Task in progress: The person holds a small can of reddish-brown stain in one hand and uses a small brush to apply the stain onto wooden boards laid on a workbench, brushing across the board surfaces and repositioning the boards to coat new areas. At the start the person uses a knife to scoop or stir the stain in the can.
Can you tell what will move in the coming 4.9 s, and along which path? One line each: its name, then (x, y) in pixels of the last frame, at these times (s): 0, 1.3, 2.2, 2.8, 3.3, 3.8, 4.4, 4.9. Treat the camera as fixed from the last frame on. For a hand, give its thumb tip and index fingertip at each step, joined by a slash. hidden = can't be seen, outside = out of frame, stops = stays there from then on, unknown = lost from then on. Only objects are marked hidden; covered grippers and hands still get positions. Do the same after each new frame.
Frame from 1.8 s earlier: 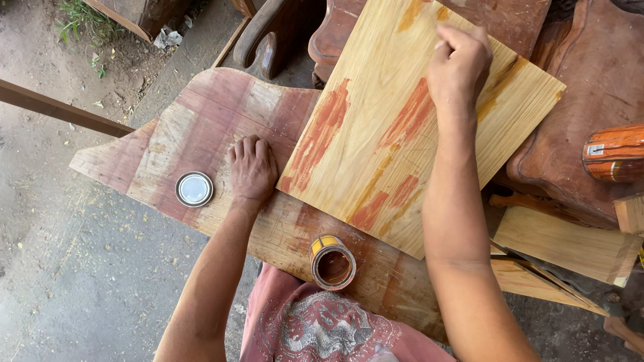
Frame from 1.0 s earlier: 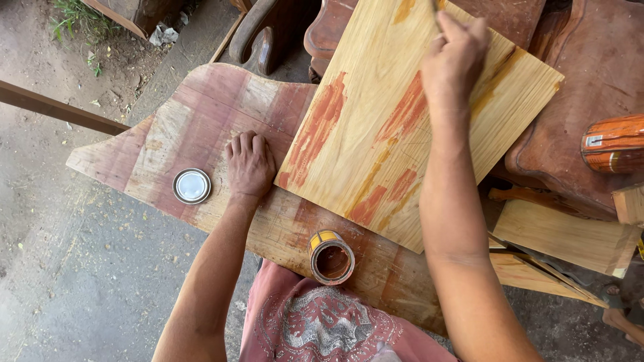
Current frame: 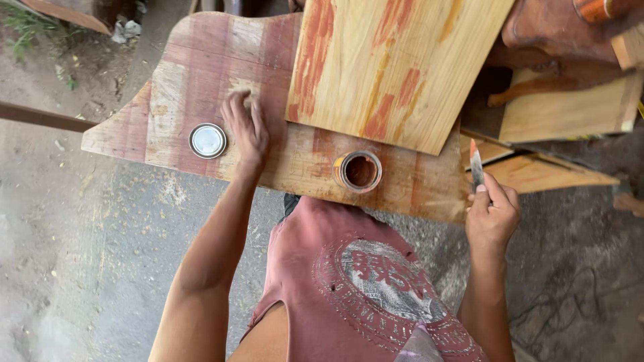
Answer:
small open can of reddish-brown stain with yellow label: (359, 171) (194, 219) (257, 189) (302, 201) (303, 152) (310, 153) (324, 164) (331, 172)
small metal knife: (476, 167) (352, 28) (343, 131) (324, 196) (379, 147) (395, 162) (358, 169) (368, 179)
left hand: (262, 101)/(253, 92) (241, 218)/(187, 209) (283, 198)/(250, 167) (310, 210)/(298, 172) (321, 165)/(296, 130) (326, 168)/(303, 133) (329, 174)/(314, 136) (335, 183)/(322, 145)
right hand: (480, 187)/(483, 174) (367, 43)/(356, 28) (367, 147)/(356, 134) (343, 197)/(341, 192) (394, 157)/(390, 146) (408, 173)/(405, 161) (384, 182)/(374, 168) (387, 189)/(385, 181)

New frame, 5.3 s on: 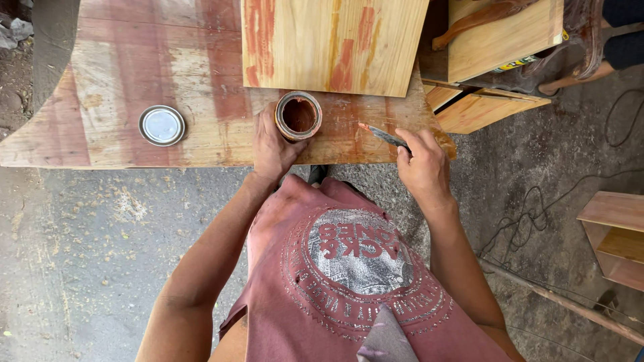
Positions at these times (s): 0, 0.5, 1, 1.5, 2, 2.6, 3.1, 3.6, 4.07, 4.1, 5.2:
small open can of reddish-brown stain with yellow label: (299, 116) (286, 104) (267, 107) (266, 110) (268, 111) (265, 112) (268, 111) (268, 111) (267, 111) (266, 112) (288, 100)
small metal knife: (384, 137) (408, 113) (403, 89) (389, 75) (394, 68) (390, 72) (391, 62) (389, 94) (385, 53) (382, 50) (395, 113)
left hand: (310, 137)/(282, 102) (308, 125)/(269, 96) (295, 123)/(251, 102) (295, 125)/(252, 106) (295, 127)/(254, 107) (294, 128)/(253, 107) (296, 127)/(253, 106) (295, 126)/(252, 104) (295, 127)/(253, 106) (295, 127)/(253, 107) (245, 165)/(235, 157)
right hand: (400, 147)/(399, 130) (420, 119)/(419, 111) (419, 100)/(414, 91) (412, 80)/(401, 71) (416, 79)/(406, 70) (406, 85)/(398, 77) (408, 83)/(398, 74) (413, 88)/(402, 81) (408, 63)/(399, 53) (406, 61)/(396, 52) (408, 125)/(403, 114)

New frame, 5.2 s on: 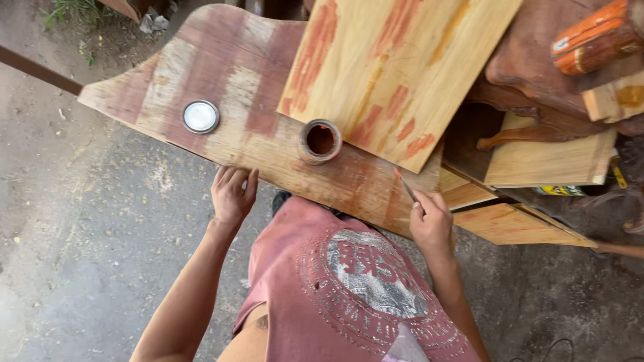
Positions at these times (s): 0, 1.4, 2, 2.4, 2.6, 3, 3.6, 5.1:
small open can of reddish-brown stain with yellow label: (320, 141) (340, 148) (334, 119) (326, 124) (327, 124) (327, 126) (328, 125) (334, 123)
small metal knife: (408, 187) (405, 188) (453, 110) (430, 42) (447, 34) (419, 47) (439, 46) (402, 68)
left hand: (261, 179)/(255, 169) (344, 169)/(322, 122) (352, 130)/(322, 92) (345, 132)/(323, 98) (346, 133)/(320, 98) (346, 134)/(322, 99) (347, 134)/(320, 98) (351, 134)/(328, 97)
right hand: (416, 202)/(414, 190) (424, 206)/(427, 199) (463, 128)/(464, 116) (446, 65)/(442, 50) (459, 53)/(453, 39) (435, 67)/(430, 55) (441, 61)/(430, 51) (434, 68)/(425, 60)

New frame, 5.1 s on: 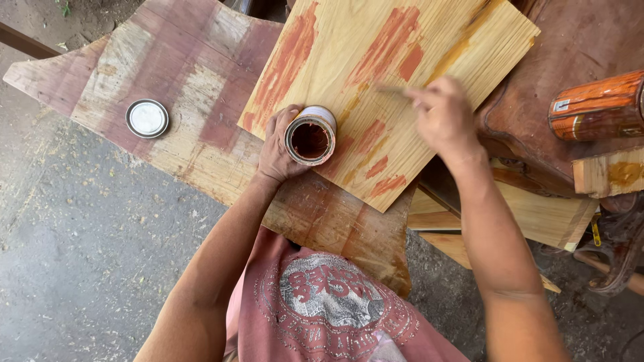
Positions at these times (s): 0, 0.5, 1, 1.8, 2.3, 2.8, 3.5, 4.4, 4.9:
small metal knife: (392, 90) (420, 81) (443, 75) (450, 76) (405, 73) (456, 8) (445, 31) (412, 28) (394, 26)
right hand: (426, 97)/(418, 86) (441, 96)/(436, 82) (446, 104)/(443, 90) (450, 104)/(445, 92) (434, 76)/(430, 64) (464, 38)/(459, 21) (457, 46)/(450, 31) (434, 36)/(430, 26) (425, 36)/(419, 23)

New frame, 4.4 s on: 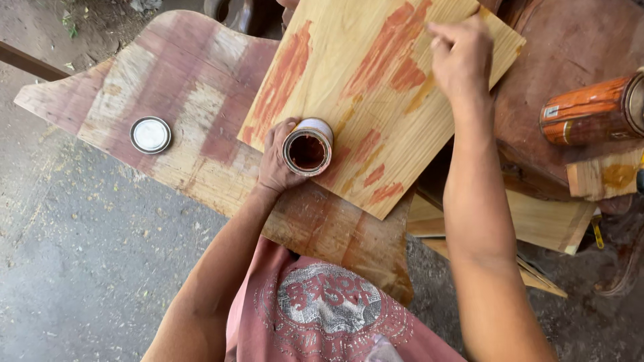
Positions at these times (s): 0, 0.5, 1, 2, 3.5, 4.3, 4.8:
small metal knife: (405, 42) (387, 41) (477, 7) (473, 8) (462, 6) outside outside
right hand: (426, 49)/(421, 39) (417, 49)/(410, 37) (486, 27)/(486, 7) (475, 32)/(474, 17) (463, 35)/(460, 22) (439, 9)/outside outside

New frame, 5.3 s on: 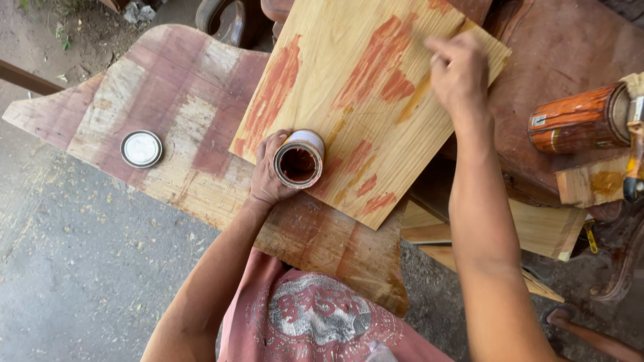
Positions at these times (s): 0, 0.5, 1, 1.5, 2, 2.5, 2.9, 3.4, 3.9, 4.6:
small open can of reddish-brown stain with yellow label: (300, 160) (297, 160) (296, 161) (300, 155) (311, 157) (363, 271) (345, 262) (277, 184) (268, 180) (265, 181)
small metal knife: (419, 36) (455, 24) (432, 48) (405, 139) (406, 289) (417, 276) (427, 263) (430, 220) (447, 128) (424, 165)
left hand: (313, 175)/(290, 134) (312, 174)/(289, 134) (312, 174)/(288, 135) (316, 169)/(292, 132) (327, 177)/(298, 136) (360, 289)/(364, 252) (357, 273)/(332, 243) (299, 191)/(251, 172) (299, 187)/(252, 175) (295, 187)/(251, 174)
right hand: (448, 51)/(443, 36) (467, 48)/(464, 31) (445, 73)/(440, 63) (416, 160)/(410, 148) (414, 311)/(415, 296) (387, 286)/(385, 274) (453, 269)/(454, 267) (437, 240)/(439, 230) (455, 153)/(457, 137) (449, 170)/(440, 161)

